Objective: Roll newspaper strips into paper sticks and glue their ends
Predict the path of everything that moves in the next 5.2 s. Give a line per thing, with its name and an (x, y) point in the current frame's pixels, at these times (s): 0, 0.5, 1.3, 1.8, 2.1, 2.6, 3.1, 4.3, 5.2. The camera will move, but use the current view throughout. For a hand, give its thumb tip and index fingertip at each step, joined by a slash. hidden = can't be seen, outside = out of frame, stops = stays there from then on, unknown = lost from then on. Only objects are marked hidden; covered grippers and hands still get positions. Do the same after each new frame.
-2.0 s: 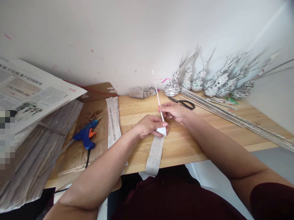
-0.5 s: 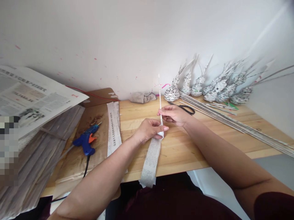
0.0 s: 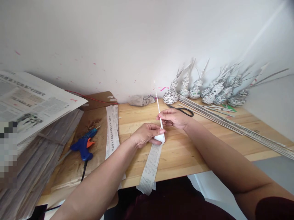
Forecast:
partly rolled newspaper strip: (161, 137) (160, 134) (161, 139) (160, 138) (162, 138) (162, 137) (160, 135) (161, 138) (158, 132)
left hand: (166, 131)/(165, 131) (166, 128)/(166, 131) (170, 133)/(167, 137) (168, 131)/(166, 136) (168, 132)/(169, 134) (167, 129)/(168, 133) (166, 129)/(167, 131) (167, 133)/(168, 134) (165, 128)/(157, 124)
right hand: (159, 115)/(157, 119) (159, 116)/(157, 119) (160, 109)/(161, 114) (159, 110)/(160, 114) (160, 112)/(159, 116) (158, 115)/(156, 119) (158, 116)/(154, 120) (156, 118)/(159, 119) (155, 124)/(157, 122)

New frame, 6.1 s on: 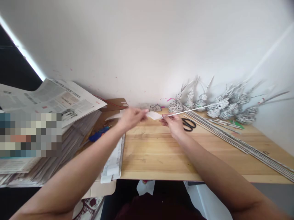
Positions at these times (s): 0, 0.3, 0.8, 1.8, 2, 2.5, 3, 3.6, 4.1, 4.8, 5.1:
partly rolled newspaper strip: (158, 116) (154, 120) (150, 120) (148, 120) (148, 121) (148, 121) (148, 122) (149, 123) (149, 123) (149, 123) (151, 125)
right hand: (162, 115)/(165, 116) (158, 119)/(161, 119) (156, 121)/(158, 121) (160, 122)/(160, 122) (160, 122)/(159, 123) (160, 125)/(161, 127) (159, 125)/(160, 128) (159, 126)/(160, 129) (159, 126)/(159, 127) (159, 128)/(159, 128) (161, 128)/(161, 133)

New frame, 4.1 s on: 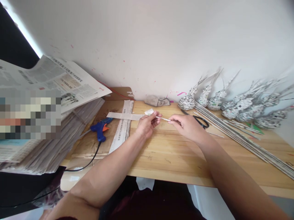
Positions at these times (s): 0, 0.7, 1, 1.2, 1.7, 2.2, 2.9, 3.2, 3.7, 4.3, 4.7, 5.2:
partly rolled newspaper strip: (158, 117) (158, 118) (160, 120) (161, 120) (163, 122) (160, 120) (164, 123) (165, 123) (164, 124) (163, 126) (164, 125) (162, 127)
left hand: (157, 112)/(158, 113) (157, 113)/(159, 115) (160, 114)/(162, 116) (160, 114)/(162, 116) (162, 114)/(168, 120) (163, 115)/(168, 122) (155, 113)/(160, 117) (156, 113)/(160, 117) (155, 111)/(160, 115) (153, 111)/(159, 114) (153, 111)/(159, 113) (150, 109)/(158, 114)
right hand: (170, 122)/(169, 123) (170, 124)/(169, 124) (172, 124)/(170, 130) (170, 125)/(170, 124) (173, 119)/(171, 128) (145, 92)/(144, 96) (178, 126)/(176, 135) (176, 129)/(175, 122) (175, 129)/(172, 131) (173, 131)/(171, 133) (173, 134)/(171, 133) (168, 134)/(168, 138)

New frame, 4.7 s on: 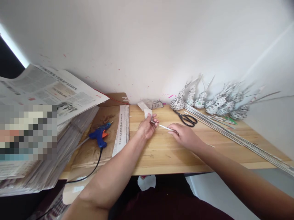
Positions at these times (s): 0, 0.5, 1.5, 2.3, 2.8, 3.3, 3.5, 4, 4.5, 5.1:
left hand: (150, 114)/(155, 115) (148, 112)/(154, 115) (148, 112)/(155, 116) (148, 112)/(156, 116) (150, 112)/(157, 116) (151, 112)/(157, 116) (151, 113)/(157, 116) (151, 113)/(157, 116) (154, 114)/(158, 117) (156, 116)/(160, 118)
right hand: (170, 132)/(168, 131) (166, 132)/(166, 136) (164, 131)/(164, 132) (160, 128)/(160, 132) (160, 128)/(160, 135) (161, 128)/(161, 135) (160, 129)/(161, 133) (160, 129)/(161, 133) (161, 129)/(160, 131) (161, 130)/(162, 137)

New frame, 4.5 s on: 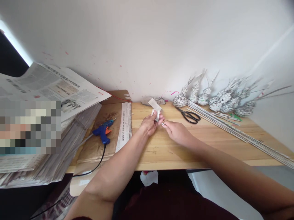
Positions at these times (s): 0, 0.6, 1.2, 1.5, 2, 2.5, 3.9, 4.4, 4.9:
partly rolled newspaper strip: (162, 125) (163, 125) (163, 125) (163, 124) (164, 126) (165, 126) (159, 120) stops
left hand: (156, 111)/(161, 113) (158, 113)/(162, 114) (158, 112)/(161, 114) (157, 112)/(161, 113) (157, 112)/(160, 114) (157, 112)/(160, 114) (147, 109)/(151, 110) (152, 110)/(154, 111) (153, 110)/(154, 109)
right hand: (164, 126)/(163, 128) (164, 126)/(164, 133) (165, 125)/(164, 131) (164, 125)/(165, 128) (164, 124)/(164, 131) (164, 125)/(164, 132) (149, 103)/(150, 98) (163, 122)/(161, 122) (163, 121)/(161, 121)

